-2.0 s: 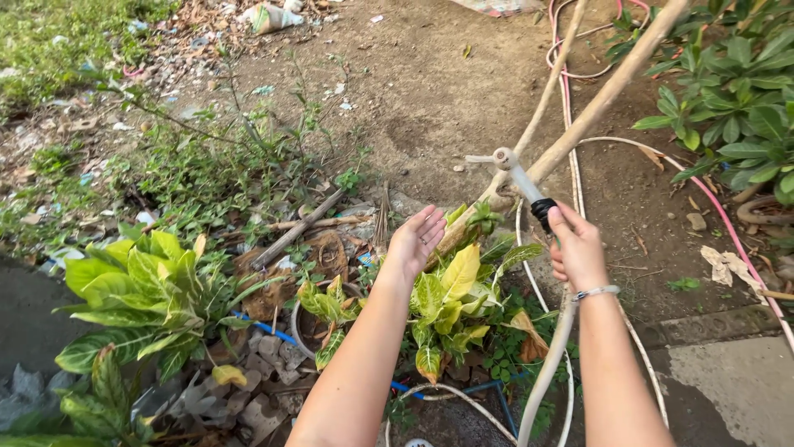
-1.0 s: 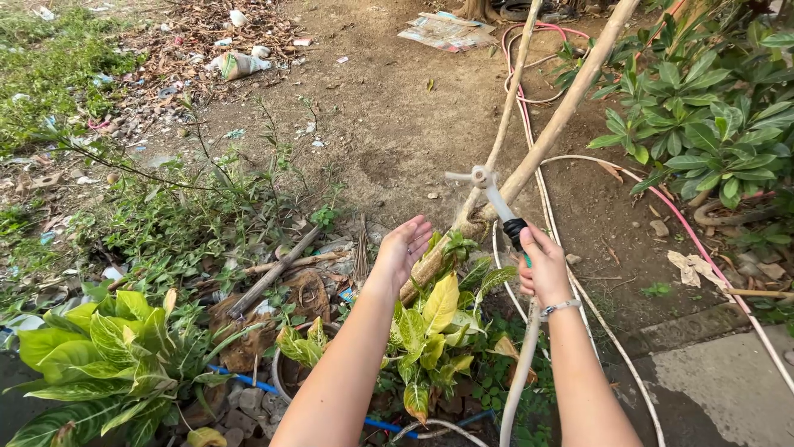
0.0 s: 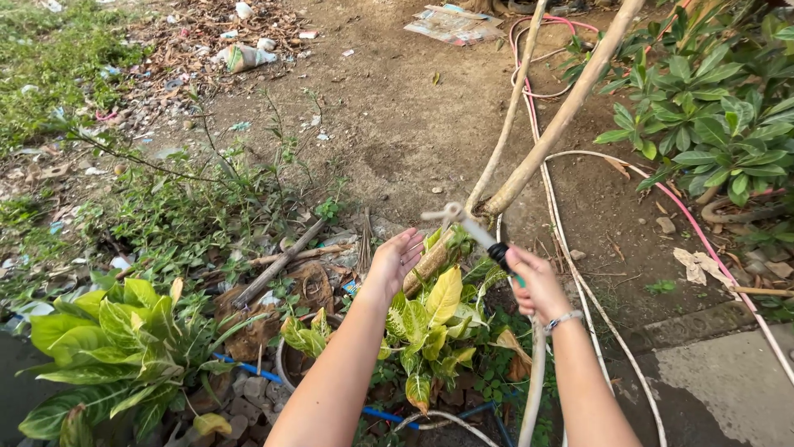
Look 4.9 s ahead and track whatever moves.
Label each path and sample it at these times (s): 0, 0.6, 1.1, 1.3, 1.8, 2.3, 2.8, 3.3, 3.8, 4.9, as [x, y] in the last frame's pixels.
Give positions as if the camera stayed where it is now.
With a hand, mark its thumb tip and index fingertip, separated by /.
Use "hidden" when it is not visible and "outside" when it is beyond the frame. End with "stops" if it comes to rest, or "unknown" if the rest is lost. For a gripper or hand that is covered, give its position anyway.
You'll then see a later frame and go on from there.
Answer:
garden hose with white plastic tap: [500, 253] [448, 313] [485, 269] [495, 264] [443, 321] [405, 322] [400, 315] [468, 310] [468, 319] [430, 296]
left hand: [406, 235]/[415, 228] [371, 279]/[380, 275] [372, 281]/[382, 276] [372, 281]/[381, 276] [360, 294]/[369, 288] [325, 322]/[330, 311] [443, 347]/[400, 324] [492, 360]/[463, 321] [489, 368]/[461, 329] [417, 328]/[413, 295]
right hand: [508, 254]/[501, 246] [455, 312]/[444, 307] [492, 273]/[489, 261] [501, 267]/[498, 254] [449, 322]/[441, 312] [409, 318]/[400, 312] [405, 316]/[397, 302] [448, 233]/[449, 247] [423, 229]/[423, 237] [452, 311]/[450, 338]

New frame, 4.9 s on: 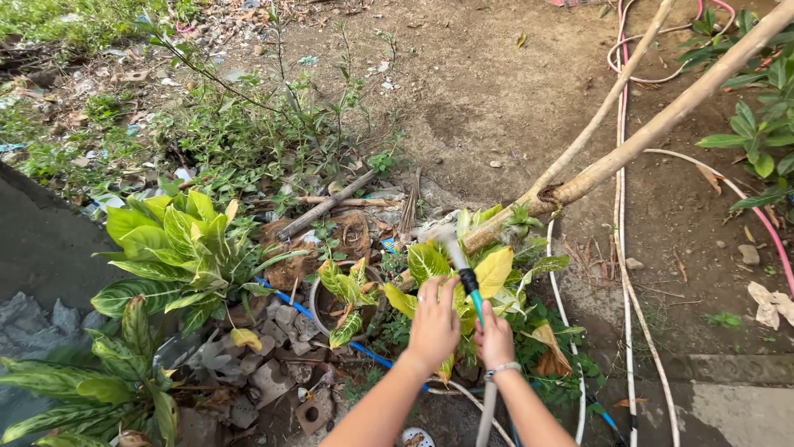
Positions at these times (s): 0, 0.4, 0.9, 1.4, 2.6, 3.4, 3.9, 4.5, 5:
garden hose with white plastic tap: [468, 281] [464, 311] [475, 300] [433, 274] [212, 247] [207, 245] [210, 254] [197, 223] [192, 239]
left hand: [450, 312]/[453, 278] [476, 329]/[464, 306] [488, 321]/[473, 300] [318, 280]/[320, 280] [155, 243]/[170, 235] [149, 241]/[164, 231] [152, 247]/[168, 236] [122, 248]/[139, 238] [118, 250]/[135, 239]
right hand: [488, 301]/[480, 328] [486, 311]/[491, 342] [477, 319]/[486, 300] [449, 290]/[452, 279] [225, 258]/[229, 236] [218, 254]/[224, 237] [222, 261]/[237, 246] [206, 228]/[215, 218] [202, 242]/[213, 232]

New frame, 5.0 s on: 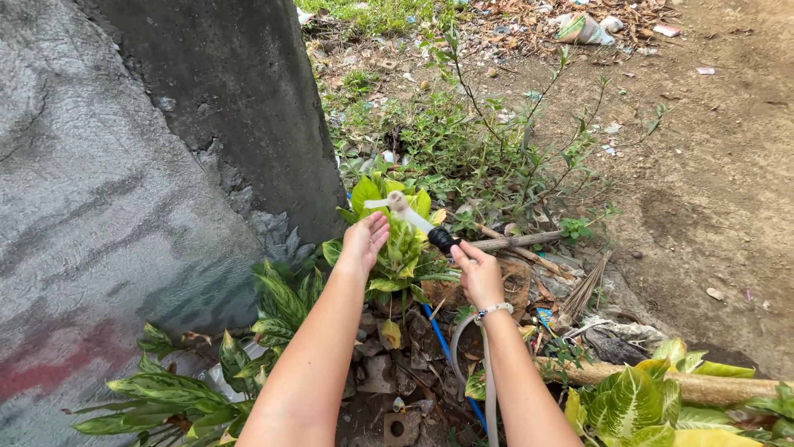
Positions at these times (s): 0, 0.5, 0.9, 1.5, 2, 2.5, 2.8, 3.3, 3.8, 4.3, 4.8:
garden hose with white plastic tap: [443, 240] [439, 234] [444, 232] [441, 227] [445, 212] [449, 211] [441, 213] [431, 210] [437, 216] [458, 230] [450, 232]
left hand: [371, 217]/[381, 212] [369, 214]/[376, 211] [366, 214]/[373, 212] [360, 212]/[368, 209] [359, 211]/[366, 208] [356, 214]/[363, 211] [359, 216]/[365, 213] [347, 211]/[353, 205] [348, 213]/[354, 209] [358, 217]/[364, 215] [360, 219]/[366, 216]
right hand: [454, 248]/[458, 240] [449, 244]/[453, 234] [454, 240]/[457, 232] [455, 232]/[456, 225] [458, 216]/[457, 209] [462, 216]/[461, 208] [456, 219]/[453, 211] [446, 216]/[442, 207] [453, 220]/[448, 214] [473, 233]/[469, 227] [466, 236]/[463, 226]

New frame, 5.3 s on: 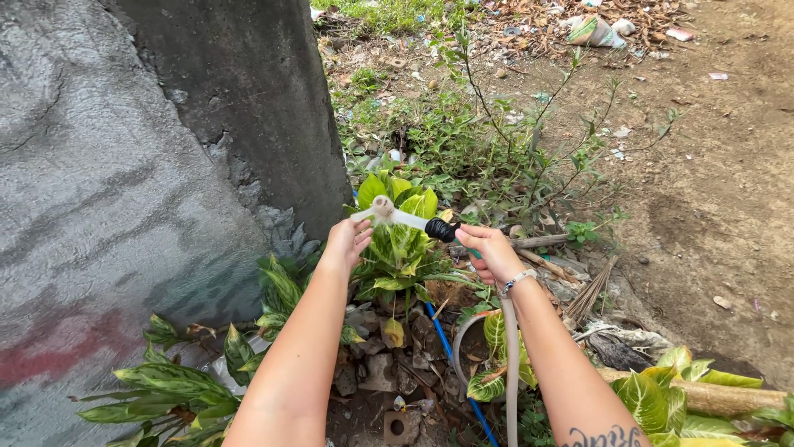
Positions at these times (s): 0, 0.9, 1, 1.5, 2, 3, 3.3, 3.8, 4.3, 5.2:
garden hose with white plastic tap: [440, 230] [447, 224] [446, 227] [453, 236] [480, 245] [500, 272] [502, 272] [497, 268] [493, 260] [468, 221]
left hand: [357, 217]/[361, 216] [361, 213]/[364, 214] [360, 214]/[365, 214] [366, 215]/[373, 214] [379, 216]/[385, 216] [397, 229]/[400, 230] [403, 233]/[408, 233] [397, 233]/[402, 232] [395, 232]/[400, 233] [377, 180]/[386, 173]
right hand: [459, 232]/[455, 225] [463, 228]/[460, 221] [463, 230]/[460, 223] [472, 239]/[465, 234] [498, 247]/[489, 247] [518, 276]/[505, 275] [522, 276]/[507, 274] [516, 272]/[501, 269] [513, 264]/[501, 266] [488, 227]/[473, 218]

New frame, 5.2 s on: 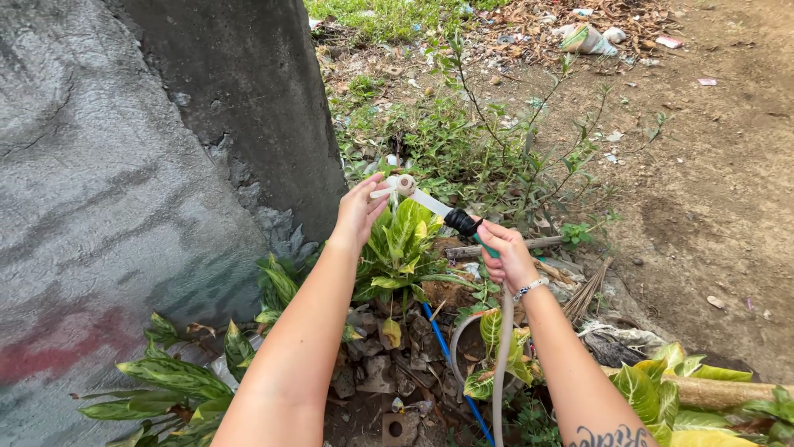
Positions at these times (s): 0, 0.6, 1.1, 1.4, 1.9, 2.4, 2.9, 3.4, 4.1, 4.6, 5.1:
garden hose with white plastic tap: [462, 222] [444, 223] [453, 243] [477, 254] [494, 269] [490, 279] [490, 281] [477, 236] [456, 211] [373, 274] [306, 318]
left hand: [371, 183]/[380, 175] [359, 176]/[371, 176] [371, 197]/[387, 200] [397, 202]/[416, 207] [433, 213]/[446, 214] [435, 234]/[443, 233] [434, 234]/[442, 233] [406, 193]/[413, 192] [361, 207]/[366, 202] [302, 265]/[309, 262] [244, 311]/[243, 301]
right hand: [480, 228]/[466, 219] [461, 228]/[449, 219] [470, 248]/[459, 240] [496, 261]/[485, 256] [511, 276]/[499, 274] [507, 286]/[498, 291] [507, 287]/[495, 284] [493, 243]/[483, 235] [472, 218]/[464, 209] [388, 277]/[376, 270] [305, 326]/[297, 318]

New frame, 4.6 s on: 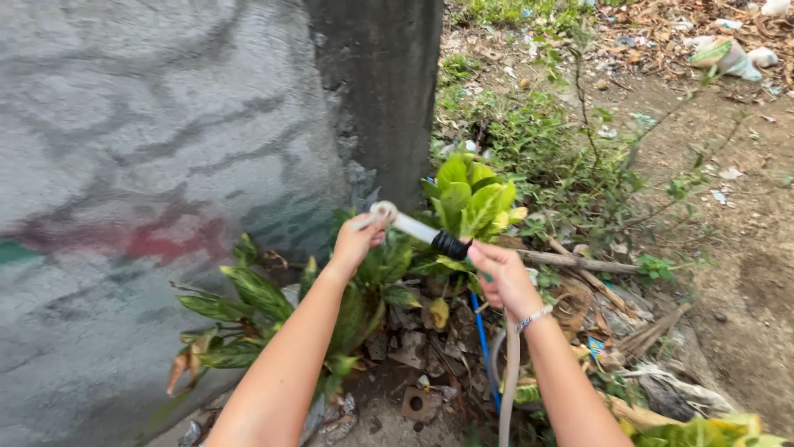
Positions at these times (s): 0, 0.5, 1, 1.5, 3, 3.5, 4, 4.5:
garden hose with white plastic tap: [450, 246] [376, 269] [380, 290] [419, 318] [420, 353] [419, 343] stops
left hand: [381, 220]/[387, 220] [318, 248]/[319, 238] [312, 251]/[320, 243] [341, 278]/[350, 269] [348, 302]/[353, 293] [345, 301]/[349, 290] [327, 293]/[342, 287] [335, 299]/[349, 284]
right hand: [472, 251]/[459, 241] [384, 274]/[375, 265] [387, 298]/[383, 284] [433, 330]/[426, 314] [438, 362]/[428, 351] [435, 352]/[425, 343] [439, 352]/[429, 341] [439, 351]/[432, 337]

